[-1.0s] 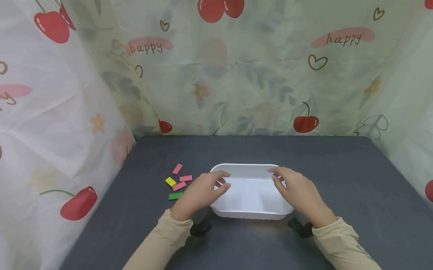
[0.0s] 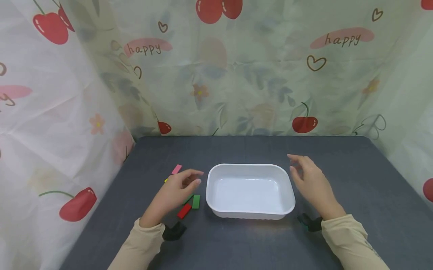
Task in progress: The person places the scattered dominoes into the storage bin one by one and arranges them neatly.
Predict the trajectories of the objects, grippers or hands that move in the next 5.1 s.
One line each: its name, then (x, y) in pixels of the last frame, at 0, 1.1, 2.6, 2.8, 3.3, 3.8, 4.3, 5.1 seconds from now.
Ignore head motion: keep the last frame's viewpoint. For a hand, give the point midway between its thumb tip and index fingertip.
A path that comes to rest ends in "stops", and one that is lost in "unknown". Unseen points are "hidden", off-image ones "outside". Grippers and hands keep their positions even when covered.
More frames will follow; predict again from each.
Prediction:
left hand: (203, 178) (174, 166) (169, 176) (169, 177) (170, 178) (170, 178) stops
right hand: (287, 162) (283, 167) (283, 172) (283, 173) (283, 174) stops

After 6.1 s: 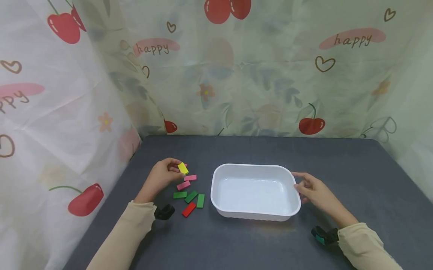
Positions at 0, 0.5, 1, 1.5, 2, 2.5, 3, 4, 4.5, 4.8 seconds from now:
yellow domino: (183, 169) (221, 167) (254, 183) (258, 190) (257, 193) (255, 196) (255, 197) (258, 196) (271, 195) (278, 196)
left hand: (184, 168) (221, 168) (252, 183) (256, 190) (255, 193) (253, 195) (252, 196) (254, 198) (265, 197) (272, 197)

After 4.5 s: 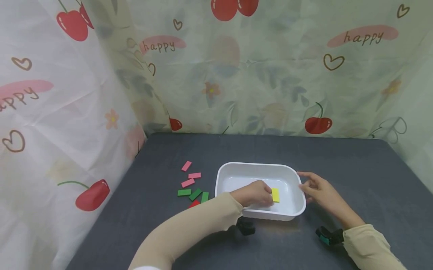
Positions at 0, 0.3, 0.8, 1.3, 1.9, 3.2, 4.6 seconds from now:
yellow domino: (275, 195) (282, 196) (286, 196) stops
left hand: (269, 197) (276, 197) (280, 198) (281, 198) (265, 181) (189, 156) (189, 164)

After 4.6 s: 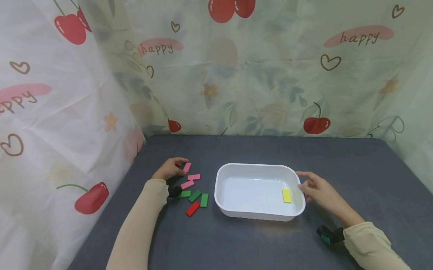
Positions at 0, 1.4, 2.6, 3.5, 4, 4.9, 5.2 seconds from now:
pink domino: (187, 167) (209, 150) (254, 191) (253, 193) stops
left hand: (188, 166) (209, 151) (251, 189) (250, 194) stops

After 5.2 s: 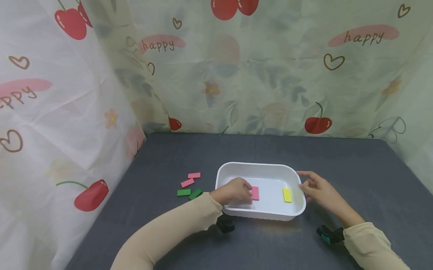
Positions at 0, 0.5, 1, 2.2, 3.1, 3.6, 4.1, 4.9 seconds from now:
pink domino: (255, 194) (265, 194) (274, 195) (280, 195) stops
left hand: (251, 195) (261, 195) (269, 196) (274, 198) (274, 188) (237, 147) (196, 151) (198, 172)

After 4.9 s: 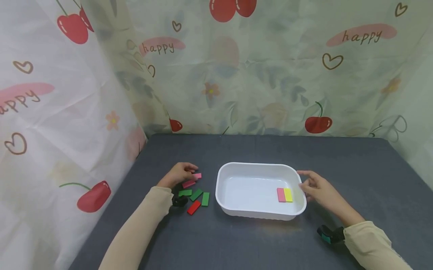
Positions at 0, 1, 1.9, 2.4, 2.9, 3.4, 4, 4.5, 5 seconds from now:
pink domino: (196, 176) (198, 173) (198, 173) (199, 171) (199, 171) (200, 163) (222, 166) (244, 186) (250, 192)
left hand: (199, 173) (199, 171) (200, 171) (199, 169) (199, 170) (200, 162) (221, 167) (243, 184) (248, 190)

